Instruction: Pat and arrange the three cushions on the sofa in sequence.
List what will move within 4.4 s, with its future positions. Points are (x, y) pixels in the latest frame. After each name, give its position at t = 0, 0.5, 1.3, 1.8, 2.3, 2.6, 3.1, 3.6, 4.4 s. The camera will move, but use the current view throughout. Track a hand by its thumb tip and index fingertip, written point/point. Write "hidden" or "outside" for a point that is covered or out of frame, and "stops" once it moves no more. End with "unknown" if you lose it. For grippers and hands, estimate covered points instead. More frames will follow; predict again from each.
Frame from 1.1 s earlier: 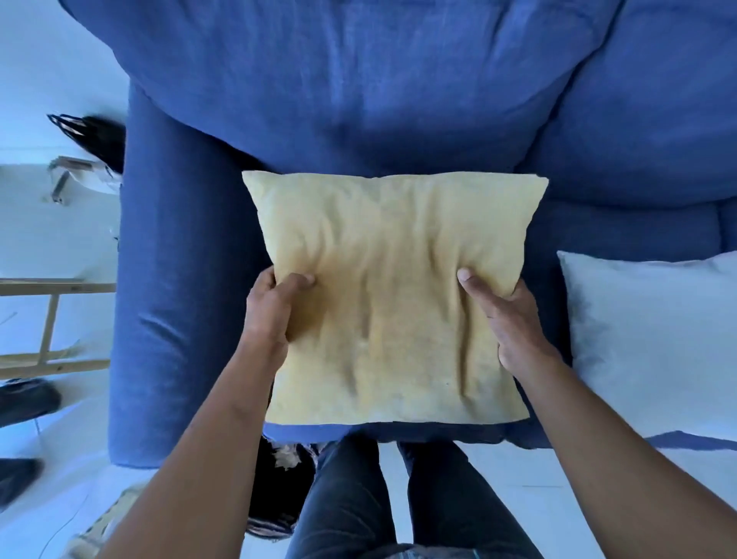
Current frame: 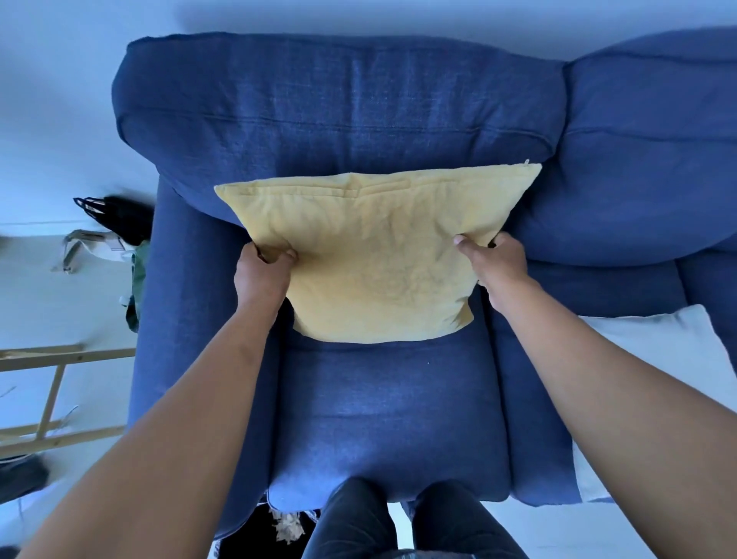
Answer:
yellow cushion: (380, 254) (364, 247) stops
white cushion: (656, 375) (656, 375) (656, 375) (656, 375) (656, 375) (656, 375) (653, 395) (722, 306) (649, 260)
left hand: (292, 250)/(274, 247) (381, 340)/(366, 309) outside outside (725, 405)/(683, 362) (664, 376)/(623, 348) (634, 358)/(600, 361) (733, 315)/(712, 302) (656, 258)/(639, 263)
right hand: (456, 235)/(472, 245) (518, 358)/(529, 338) outside outside outside (728, 381)/outside (723, 351)/(709, 351) outside outside

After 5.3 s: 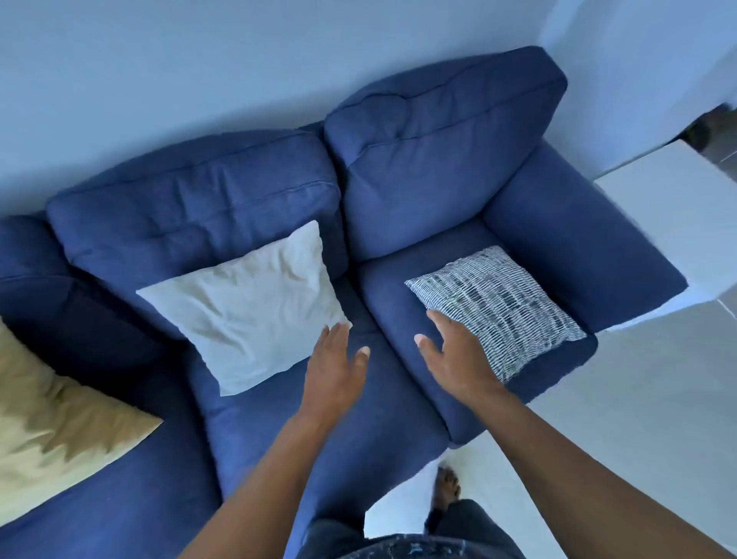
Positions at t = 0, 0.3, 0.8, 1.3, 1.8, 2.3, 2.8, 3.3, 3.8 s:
blue and white patterned cushion: (495, 309) (495, 309) (495, 309) (495, 309) (495, 309) (504, 307) (490, 198) (480, 198) (503, 191)
left hand: (376, 347)/(355, 319) (500, 360)/(467, 321) (587, 347)/(552, 309) (538, 291)/(503, 269) (495, 292)/(466, 286) (478, 289)/(462, 298) (469, 225)/(453, 215) (447, 216)/(439, 220) (513, 262)/(500, 258)
right hand: (432, 337)/(444, 311) (545, 358)/(559, 323) (633, 345)/(643, 309) (589, 282)/(594, 254) (535, 277)/(539, 260) (516, 269)/(519, 272) (526, 206)/(523, 195) (509, 203)/(510, 196) (566, 227)/(554, 220)

